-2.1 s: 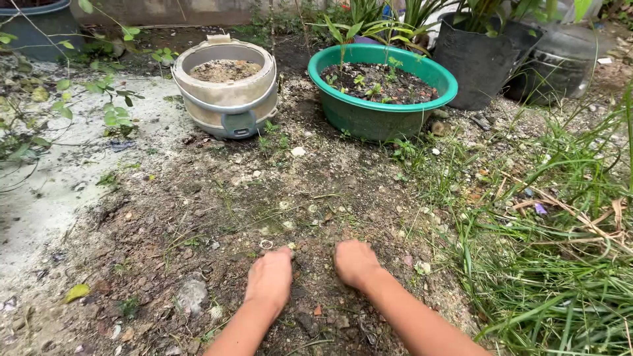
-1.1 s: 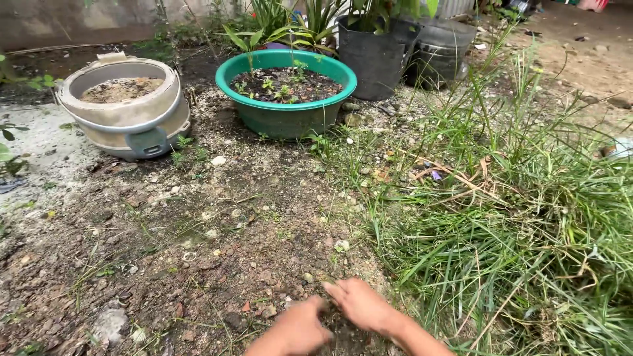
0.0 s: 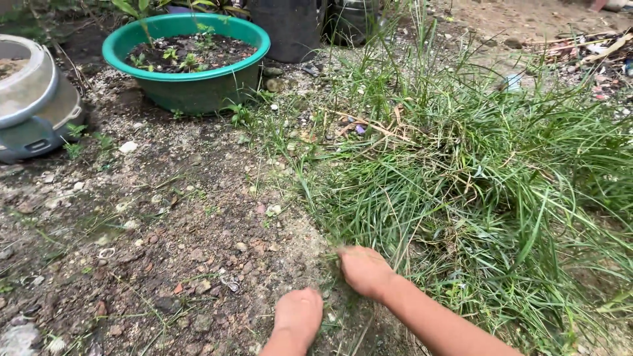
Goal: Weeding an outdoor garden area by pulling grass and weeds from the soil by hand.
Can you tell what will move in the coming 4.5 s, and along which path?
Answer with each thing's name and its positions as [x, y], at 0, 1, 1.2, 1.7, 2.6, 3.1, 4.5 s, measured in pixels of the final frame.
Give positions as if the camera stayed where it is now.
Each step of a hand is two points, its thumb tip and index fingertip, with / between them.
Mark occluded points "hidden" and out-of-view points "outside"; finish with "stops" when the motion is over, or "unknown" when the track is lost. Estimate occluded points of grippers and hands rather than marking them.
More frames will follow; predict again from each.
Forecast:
small tuft of pulled grass: [337, 257] [377, 139] hidden hidden hidden hidden hidden
left hand: [319, 311]/[309, 302] [364, 164]/[329, 160] [305, 219]/[285, 181] [104, 291]/[101, 290] outside outside outside
right hand: [348, 263]/[343, 259] [394, 127]/[392, 129] [435, 137]/[443, 143] [186, 266]/[191, 258] [62, 332]/[89, 328] outside outside

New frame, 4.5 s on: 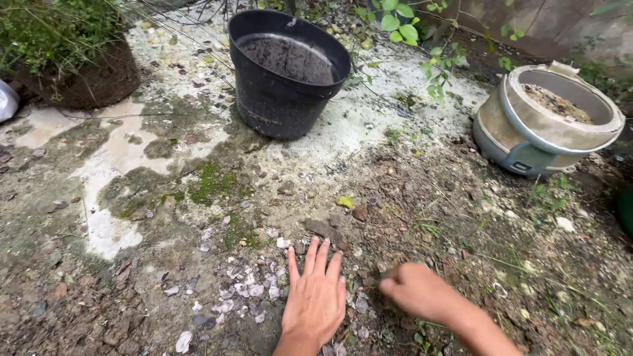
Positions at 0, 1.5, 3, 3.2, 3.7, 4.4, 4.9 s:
bunch of pulled grass and weeds: [386, 276] [405, 236] [464, 221] [464, 237] [443, 225] [431, 218] [425, 206]
left hand: [341, 280]/[335, 253] [358, 294]/[344, 252] [378, 247]/[386, 248] [380, 228]/[381, 230] [380, 207]/[372, 201] [382, 229]/[382, 231] [404, 259]/[390, 260]
right hand: [386, 283]/[397, 297] [424, 240]/[418, 227] [475, 229]/[474, 225] [476, 244]/[481, 242] [425, 232]/[445, 239] [434, 224]/[436, 229] [425, 203]/[429, 217]

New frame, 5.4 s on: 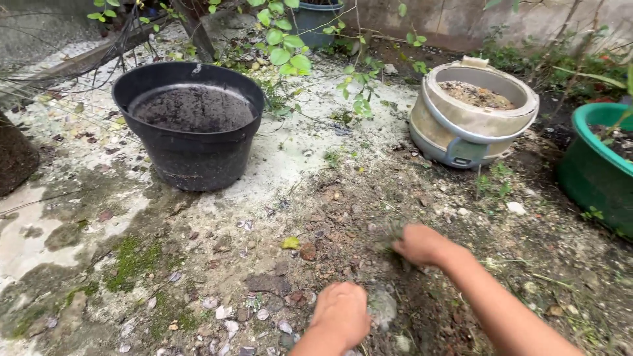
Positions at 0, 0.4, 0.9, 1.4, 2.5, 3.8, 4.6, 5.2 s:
bunch of pulled grass and weeds: [393, 247] [401, 269] [391, 306] [404, 304] outside [445, 315] [391, 343] [401, 335]
left hand: [363, 316]/[354, 311] [366, 323]/[351, 304] [345, 314]/[338, 308] [341, 331]/[341, 315] outside outside outside/[341, 348] outside
right hand: [395, 245]/[404, 248] [392, 291]/[410, 291] [390, 318]/[412, 321] [409, 323]/[416, 320] outside [448, 316]/[445, 329] outside [407, 342]/outside

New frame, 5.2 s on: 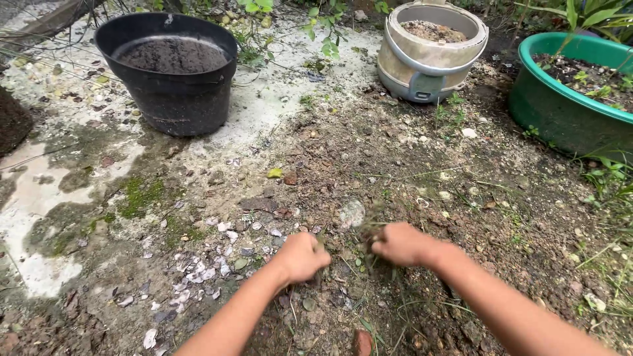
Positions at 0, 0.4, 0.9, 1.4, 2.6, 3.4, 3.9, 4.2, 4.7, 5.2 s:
bunch of pulled grass and weeds: [373, 240] [372, 248] [392, 228] [368, 254] [312, 262] [292, 309] [303, 260] [313, 256] [304, 257] [286, 288]
left hand: [326, 263]/[320, 266] [323, 244]/[320, 251] [342, 250]/[340, 253] [322, 231]/[313, 239] [277, 269]/[280, 257] [264, 321]/[269, 300] [285, 242]/[281, 243] [274, 284]/[275, 251] outside outside
right hand: [378, 245]/[388, 256] [356, 260]/[384, 269] [394, 235]/[409, 240] [362, 269]/[381, 267] [321, 272]/[334, 280] outside/[307, 350] [308, 253]/[328, 259] [331, 259]/[325, 251] [314, 275]/[298, 263] [291, 304]/[293, 288]

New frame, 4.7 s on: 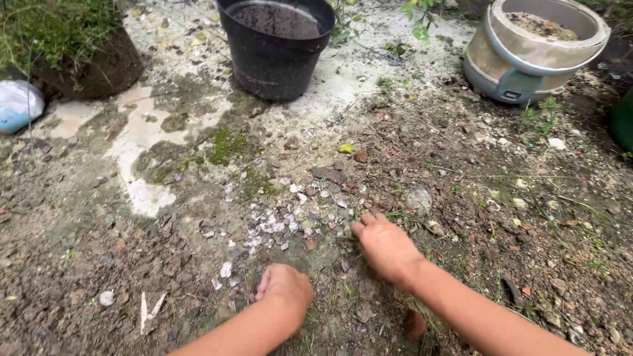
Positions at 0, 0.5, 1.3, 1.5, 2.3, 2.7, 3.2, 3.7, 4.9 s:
bunch of pulled grass and weeds: [368, 225] [351, 248] [301, 299] [308, 302] [379, 227] [420, 295] [436, 311] [464, 296] [489, 296]
left hand: [279, 309]/[274, 299] [317, 308]/[299, 313] [309, 263]/[296, 260] [316, 269]/[301, 264] [346, 251]/[337, 261] [408, 339]/[392, 329] [411, 311]/[410, 268] [443, 312]/[435, 295] [461, 234]/[487, 218]
right hand: [375, 244]/[361, 229] [353, 263]/[357, 249] [303, 317]/[323, 306] [312, 321]/[334, 311] [384, 221]/[395, 236] [399, 308]/[437, 310] [450, 337]/[447, 329] [476, 307]/[487, 303] [488, 314]/[503, 292]

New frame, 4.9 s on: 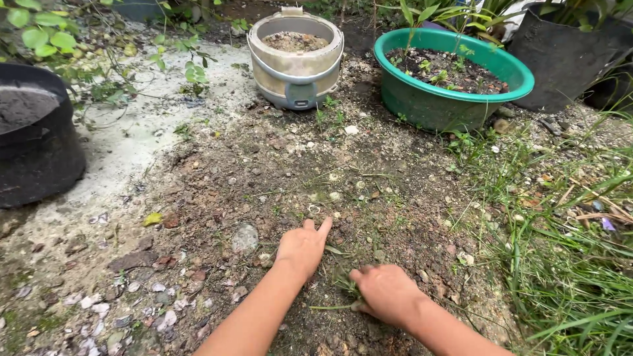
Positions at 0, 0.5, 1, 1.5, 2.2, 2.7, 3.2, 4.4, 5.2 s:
bunch of pulled grass and weeds: [350, 291] [356, 280] [378, 174] [379, 202] [359, 239] [476, 232] hidden hidden hidden
left hand: [308, 246]/[323, 219] [309, 244]/[314, 244] [304, 236]/[300, 242] [323, 232]/[324, 250] [333, 241]/[338, 240] [426, 243]/[418, 226] [378, 299]/[377, 296] [214, 256]/[208, 253] [201, 247]/[201, 255]
right hand: [354, 308]/[359, 279] [361, 295]/[371, 301] [380, 159]/[373, 174] [374, 197]/[376, 200] [353, 227]/[356, 246] [487, 206]/[474, 214] [565, 238]/[571, 222] [258, 259]/[263, 252] [244, 245]/[258, 242]

